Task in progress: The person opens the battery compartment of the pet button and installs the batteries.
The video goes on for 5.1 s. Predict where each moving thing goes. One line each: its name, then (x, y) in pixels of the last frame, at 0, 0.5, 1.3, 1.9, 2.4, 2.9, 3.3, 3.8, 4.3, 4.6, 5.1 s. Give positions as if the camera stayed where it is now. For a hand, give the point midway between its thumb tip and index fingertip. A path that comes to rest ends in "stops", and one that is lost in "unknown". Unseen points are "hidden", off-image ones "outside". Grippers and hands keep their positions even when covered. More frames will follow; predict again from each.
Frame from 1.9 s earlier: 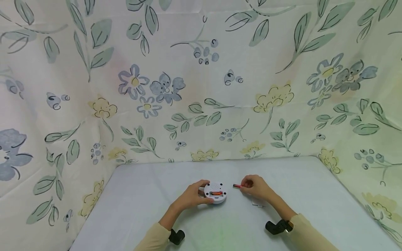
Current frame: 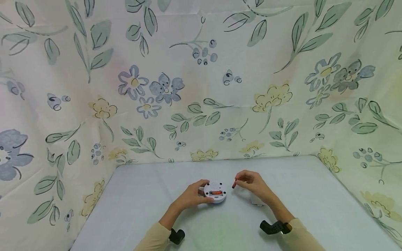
red and black battery: (235, 183) (232, 184) (223, 183) (212, 187) (214, 191) (215, 195) stops
right hand: (236, 182) (231, 181) (221, 182) (211, 190) (207, 195) (212, 195) (212, 200) (214, 203) (221, 189) (231, 186) (245, 187)

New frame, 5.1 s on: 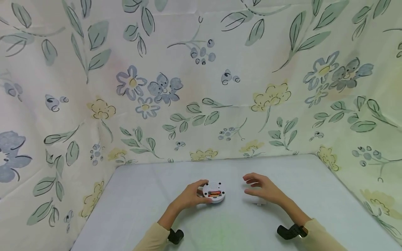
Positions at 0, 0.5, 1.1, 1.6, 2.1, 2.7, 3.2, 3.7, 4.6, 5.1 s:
white battery cover: (258, 202) (258, 202) (258, 202) (259, 199) (256, 196) (240, 192) (228, 192) (216, 194) stops
right hand: (244, 187) (254, 190) (256, 202) (257, 202) (254, 199) (238, 194) (226, 194) (215, 198) stops

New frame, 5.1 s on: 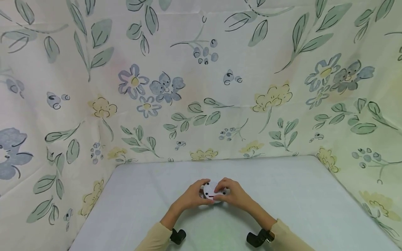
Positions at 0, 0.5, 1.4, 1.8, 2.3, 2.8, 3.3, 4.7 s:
right hand: (214, 197) (213, 196) (213, 194) (214, 191) (215, 190) (214, 189) (215, 191) (214, 187)

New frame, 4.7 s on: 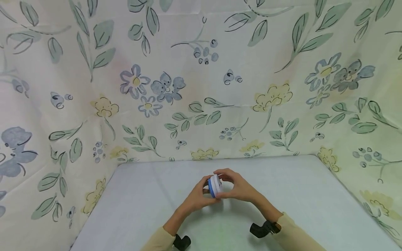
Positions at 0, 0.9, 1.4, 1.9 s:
blue and white pet button: (215, 186) (218, 187) (220, 191) (221, 197)
left hand: (217, 189) (216, 187) (218, 193) (218, 199)
right hand: (215, 186) (222, 189) (225, 193) (225, 198)

